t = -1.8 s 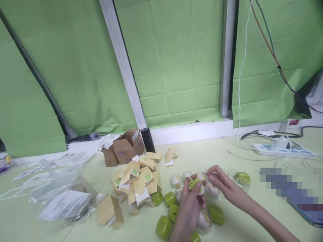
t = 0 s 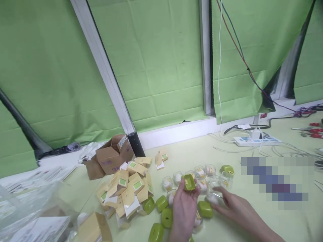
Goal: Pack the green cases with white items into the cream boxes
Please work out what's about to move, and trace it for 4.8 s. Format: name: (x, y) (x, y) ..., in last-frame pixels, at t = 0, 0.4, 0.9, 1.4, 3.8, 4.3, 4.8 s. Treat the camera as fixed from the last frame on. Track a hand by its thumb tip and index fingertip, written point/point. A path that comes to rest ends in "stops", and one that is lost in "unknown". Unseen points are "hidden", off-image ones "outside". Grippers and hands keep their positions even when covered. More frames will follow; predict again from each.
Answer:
green case: (189, 182) (197, 188) (200, 190) (199, 190) hidden hidden (161, 234)
green case with yellow loop: (227, 171) (227, 171) (227, 171) (227, 171) hidden (231, 170) (196, 189)
white rounded item: (212, 198) hidden hidden hidden (216, 182) stops
thin metal tool with red grip: (216, 192) (207, 191) (205, 193) (206, 192) (223, 180) hidden hidden
left hand: (186, 179)/(190, 177) (194, 185)/(193, 179) (193, 184)/(197, 183) (195, 185)/(199, 182) unknown
right hand: (215, 201)/(216, 194) (209, 192)/(209, 198) (206, 194)/(210, 199) (207, 193)/(209, 197) (221, 177)/(215, 172) (235, 173)/(232, 167) (202, 194)/(197, 183)

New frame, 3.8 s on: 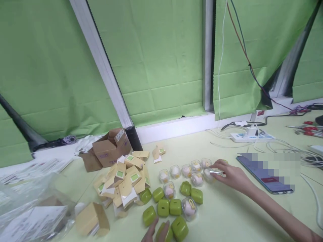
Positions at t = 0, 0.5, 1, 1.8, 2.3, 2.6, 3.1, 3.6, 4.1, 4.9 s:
green case with yellow loop: hidden (225, 164) (191, 181) (174, 181) (174, 182) (175, 187) (174, 181) (198, 176) (188, 184) (184, 182)
white rounded item: hidden hidden hidden (176, 186) (178, 187) (181, 191) (179, 186) (210, 179) (220, 167) (220, 185)
clear plastic cover: (220, 173) (220, 173) (220, 173) (220, 173) (220, 173) (220, 173) (220, 173) (220, 173) (220, 178) (220, 188)
thin metal tool with red grip: (217, 173) hidden hidden (187, 182) (186, 180) (185, 182) (186, 178) hidden hidden (219, 173)
right hand: (216, 170)/(210, 166) (229, 166)/(226, 161) (196, 186)/(193, 176) (186, 184)/(189, 194) (188, 185)/(187, 194) (188, 188)/(184, 194) (186, 180)/(186, 189) (212, 180)/(212, 183) (222, 170)/(219, 166) (219, 179)/(220, 180)

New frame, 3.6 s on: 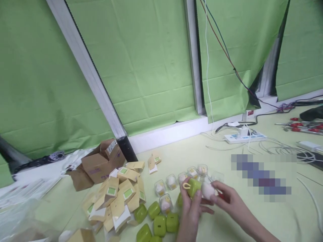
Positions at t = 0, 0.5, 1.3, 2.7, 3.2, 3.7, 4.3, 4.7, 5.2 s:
green case with yellow loop: (194, 188) (184, 198) (180, 196) (204, 212) (192, 230) outside outside outside (176, 194)
white rounded item: (207, 190) (217, 174) (218, 195) (222, 188) stops
white rounded item: (188, 226) (188, 226) (188, 226) (188, 226) (188, 226) (188, 226) (188, 226) (188, 226) (196, 225)
clear plastic cover: (189, 229) (189, 229) (189, 229) (189, 229) (189, 229) (189, 229) (189, 229) (189, 229) (196, 229)
clear plastic cover: (218, 178) (218, 185) (219, 198) (222, 189) stops
thin metal tool with red grip: hidden hidden (217, 183) (224, 209) (223, 185) (218, 165) (200, 156) stops
left hand: (197, 190)/(187, 178) (185, 199)/(182, 188) (176, 195)/(178, 189) (199, 216)/(195, 201) unknown
right hand: (210, 192)/(210, 194) (220, 177)/(217, 173) (216, 189)/(218, 190) (210, 214)/(219, 222) (225, 194)/(231, 199) (218, 165)/(218, 160) (209, 203)/(203, 180) (200, 241)/(181, 219) (200, 225)/(196, 217)

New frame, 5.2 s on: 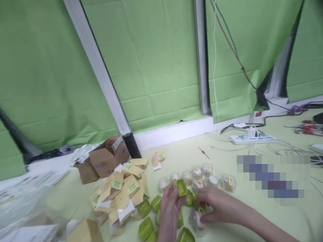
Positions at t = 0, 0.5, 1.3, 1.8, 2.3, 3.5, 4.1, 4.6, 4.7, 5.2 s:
green case with yellow loop: (181, 188) (188, 191) (195, 197) (196, 200) (195, 203) (206, 217) (168, 194) (173, 194) (178, 196) (185, 198)
white rounded item: (200, 219) (202, 216) (202, 216) (202, 216) hidden hidden (199, 223) (237, 207) (239, 206) (210, 186)
clear plastic cover: (200, 222) (203, 217) (203, 217) (203, 217) (203, 217) hidden (197, 225) (232, 201) (232, 209) (220, 207)
left hand: (177, 187)/(176, 181) (185, 193)/(187, 189) (199, 206)/(196, 198) (192, 203)/(193, 199) unknown
right hand: (204, 220)/(200, 212) (199, 183)/(195, 184) (198, 199)/(200, 210) (198, 198)/(198, 205) (198, 203)/(199, 210) (204, 230)/(199, 204) (206, 237)/(188, 207) (240, 193)/(225, 198) (229, 202)/(226, 200) (208, 192)/(203, 182)

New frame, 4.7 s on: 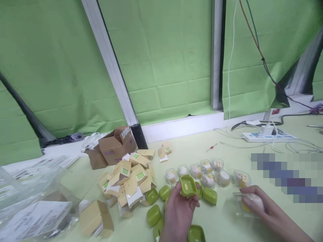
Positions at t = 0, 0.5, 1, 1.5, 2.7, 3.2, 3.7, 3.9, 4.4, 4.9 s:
green case with yellow loop: (188, 186) (196, 189) (193, 197) (196, 199) (194, 198) (195, 203) (212, 182) (219, 174) (236, 170) (238, 195)
white rounded item: (254, 202) (223, 180) (199, 195) (201, 198) (195, 203) (199, 206) (205, 199) (217, 167) (227, 169) hidden
clear plastic cover: (245, 205) (234, 201) stops
cream box with green label: (165, 153) (165, 153) (165, 153) (165, 153) (165, 153) (165, 153) (165, 153) (165, 153) (166, 148) (167, 131)
left hand: (181, 181)/(188, 183) (195, 192)/(191, 178) (192, 188)/(194, 187) (195, 189)/(203, 189) (200, 197)/(196, 193) (209, 205)/(199, 201) (196, 187)/(196, 187) (177, 150)/(174, 151) (167, 148)/(163, 147) (171, 131)/(167, 130)
right hand: (242, 197)/(238, 195) (221, 185)/(214, 175) (199, 201)/(187, 185) (201, 204)/(188, 187) (205, 210)/(202, 202) (211, 212)/(208, 211) (205, 206)/(197, 187) (222, 165)/(209, 165) (229, 172)/(227, 165) (234, 201)/(225, 184)

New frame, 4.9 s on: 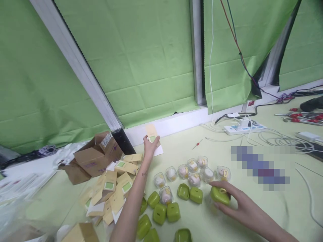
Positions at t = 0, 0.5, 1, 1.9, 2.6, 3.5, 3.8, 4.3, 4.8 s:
green case with yellow loop: (221, 196) (217, 199) (221, 197) (221, 201) (224, 207) hidden hidden hidden hidden
clear plastic cover: (218, 205) (215, 207) (216, 205) (217, 208) (220, 214) hidden hidden hidden hidden
cream box with green label: (152, 136) (166, 174) (171, 181) (176, 185) (178, 189) (187, 196) (177, 189) (172, 188) (178, 189)
left hand: (157, 135)/(153, 134) (165, 179)/(159, 169) (171, 187)/(165, 172) (177, 190)/(172, 173) (184, 197)/(176, 176) (189, 195)/(185, 177) (173, 185)/(172, 174) (168, 183)/(170, 177) (175, 186)/(174, 176)
right hand: (217, 203)/(209, 186) (214, 205)/(210, 189) (215, 202)/(213, 187) (223, 212)/(211, 193) (225, 217)/(211, 199) (186, 172)/(184, 179) (188, 213)/(179, 173) (183, 218)/(175, 215) (187, 213)/(185, 213)

